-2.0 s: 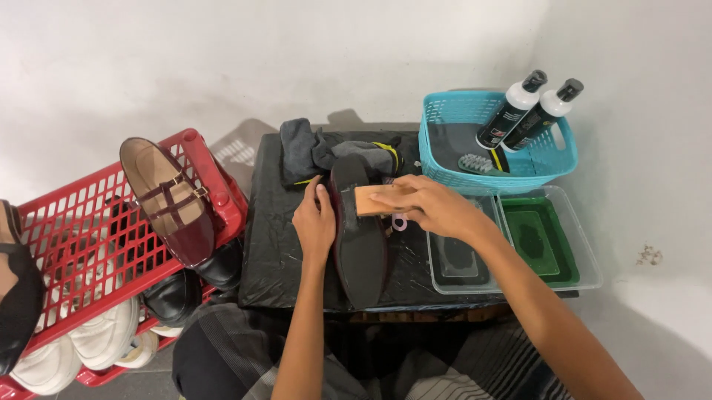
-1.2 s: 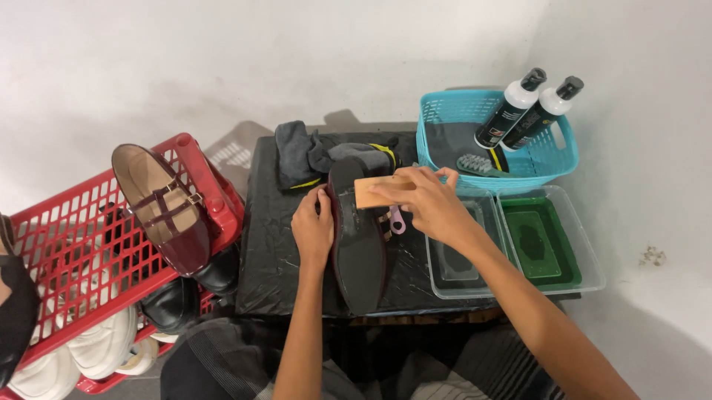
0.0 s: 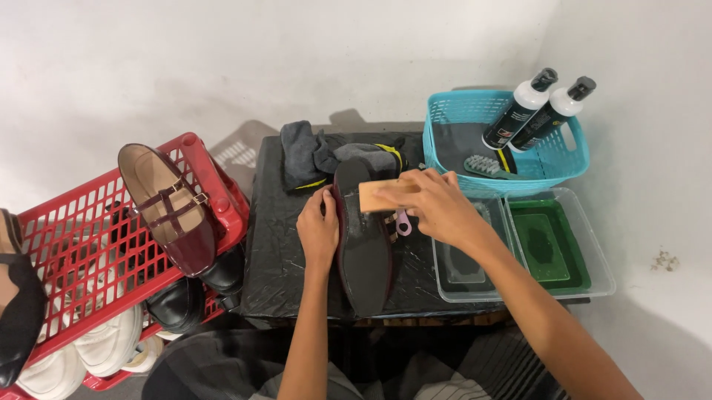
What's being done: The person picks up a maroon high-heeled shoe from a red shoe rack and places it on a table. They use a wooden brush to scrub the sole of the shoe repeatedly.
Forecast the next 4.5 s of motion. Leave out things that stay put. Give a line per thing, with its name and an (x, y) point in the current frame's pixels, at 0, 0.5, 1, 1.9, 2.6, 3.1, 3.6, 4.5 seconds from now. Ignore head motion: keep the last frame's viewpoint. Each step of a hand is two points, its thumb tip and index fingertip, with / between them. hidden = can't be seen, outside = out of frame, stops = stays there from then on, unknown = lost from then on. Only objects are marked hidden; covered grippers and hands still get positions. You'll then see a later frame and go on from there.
wooden scrub brush: (388, 194) (386, 208) (388, 204) (387, 199) (381, 201) (377, 205) (377, 214) (377, 211)
right hand: (411, 213)/(383, 198) (413, 226)/(384, 210) (414, 225)/(383, 210) (410, 216)/(379, 202) (405, 221)/(374, 204) (381, 227)/(369, 201) (381, 231)/(361, 208) (384, 229)/(367, 207)

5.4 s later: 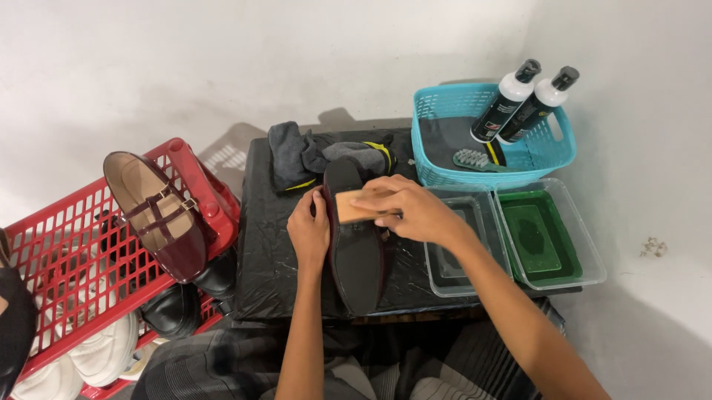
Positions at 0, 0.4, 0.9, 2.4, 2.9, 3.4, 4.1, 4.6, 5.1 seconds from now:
wooden scrub brush: (366, 204) (373, 206) (375, 207) (379, 198) (381, 206) (376, 195) (375, 201) (378, 206) (379, 196)
right hand: (372, 221)/(351, 205) (382, 219)/(360, 204) (382, 223)/(361, 206) (386, 213)/(364, 193) (388, 223)/(367, 201) (385, 212)/(364, 192) (384, 219)/(362, 198) (387, 218)/(364, 203) (390, 212)/(366, 195)

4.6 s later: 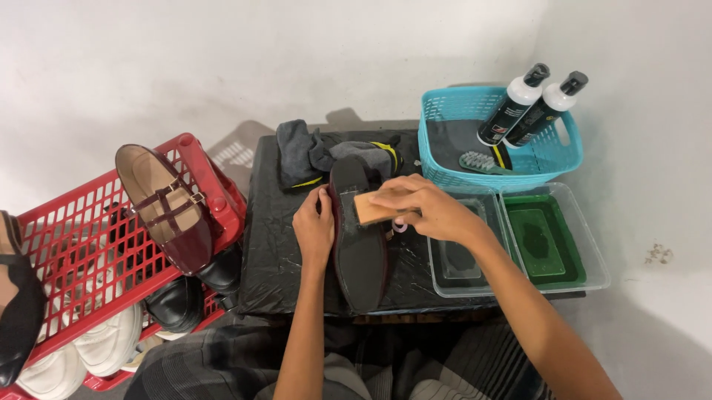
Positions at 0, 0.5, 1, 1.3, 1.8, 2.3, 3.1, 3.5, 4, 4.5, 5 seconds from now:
wooden scrub brush: (384, 204) (384, 195) (381, 200) (377, 200) (371, 201) (369, 207) stops
right hand: (392, 217)/(370, 201) (395, 211)/(372, 194) (390, 219)/(367, 201) (385, 220)/(365, 202) (380, 222)/(356, 205) (380, 224)/(354, 204) (372, 228)/(363, 204) (371, 233)/(365, 205) (376, 226)/(362, 199) (373, 232)/(354, 206) (372, 230)/(355, 202)

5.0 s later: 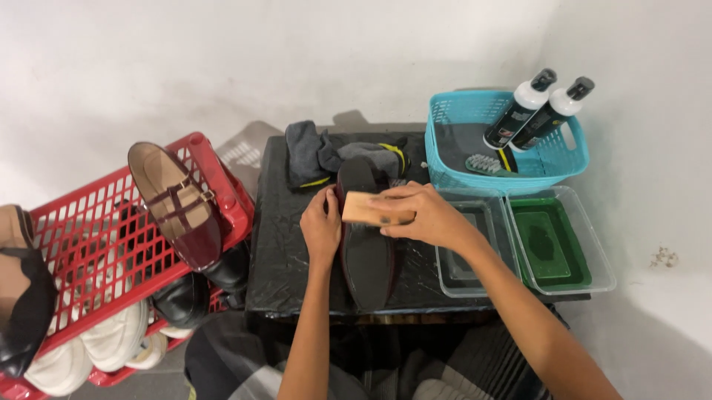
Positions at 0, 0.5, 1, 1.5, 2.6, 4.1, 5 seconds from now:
wooden scrub brush: (377, 210) (378, 203) (376, 202) (381, 201) (381, 192) stops
right hand: (381, 230)/(364, 202) (383, 225)/(368, 199) (378, 221)/(371, 197) (382, 220)/(378, 193) (367, 210)/(381, 206) (390, 216)/(383, 200) (385, 213)/(382, 199)

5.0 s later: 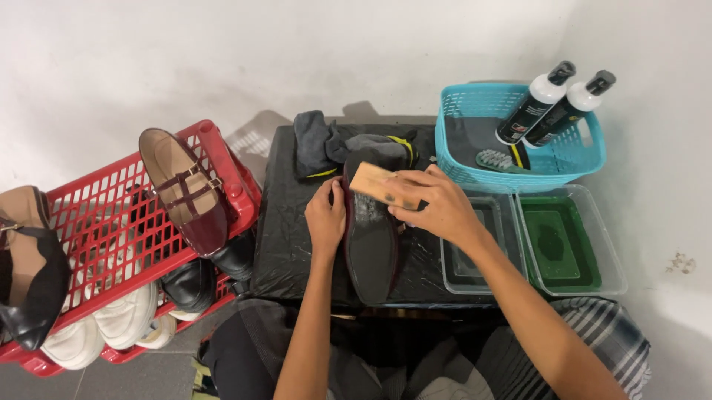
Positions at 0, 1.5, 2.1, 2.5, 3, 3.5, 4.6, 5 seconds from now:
wooden scrub brush: (385, 187) (374, 193) (386, 190) (389, 201) (393, 194) (396, 187) (389, 199) (401, 189)
left hand: (333, 183)/(342, 178) (331, 185)/(340, 180) (332, 185)/(341, 180) (333, 183)/(341, 179) (332, 193)/(339, 162) (334, 198)/(345, 161) (333, 194)/(346, 161) (337, 201)/(347, 160)
right hand: (390, 206)/(388, 193) (387, 208)/(368, 192) (397, 208)/(383, 188) (398, 220)/(385, 197) (400, 215)/(389, 192) (403, 207)/(395, 188) (400, 218)/(387, 193) (410, 209)/(398, 185)

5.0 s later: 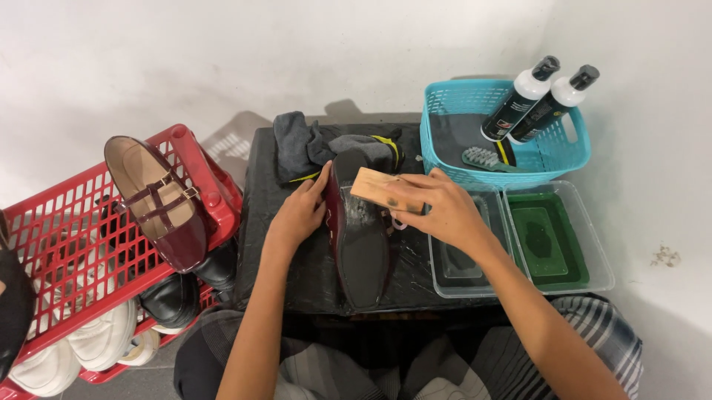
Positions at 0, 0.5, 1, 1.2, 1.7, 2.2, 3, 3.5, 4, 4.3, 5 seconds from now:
wooden scrub brush: (387, 191) (390, 192) (393, 196) (392, 195) (392, 195) (395, 199) (394, 200) (392, 200) (395, 206) (396, 206) (396, 201)
left hand: (321, 204)/(330, 161) (367, 236)/(327, 172) (359, 233)/(325, 171) stops
right hand: (397, 212)/(384, 187) (398, 214)/(389, 193) (404, 217)/(392, 197) (398, 219)/(391, 195) (399, 214)/(390, 191) (401, 220)/(394, 196) (402, 223)/(393, 198) (395, 223)/(391, 201) (403, 229)/(395, 205) (403, 228)/(392, 204) (404, 221)/(394, 197)

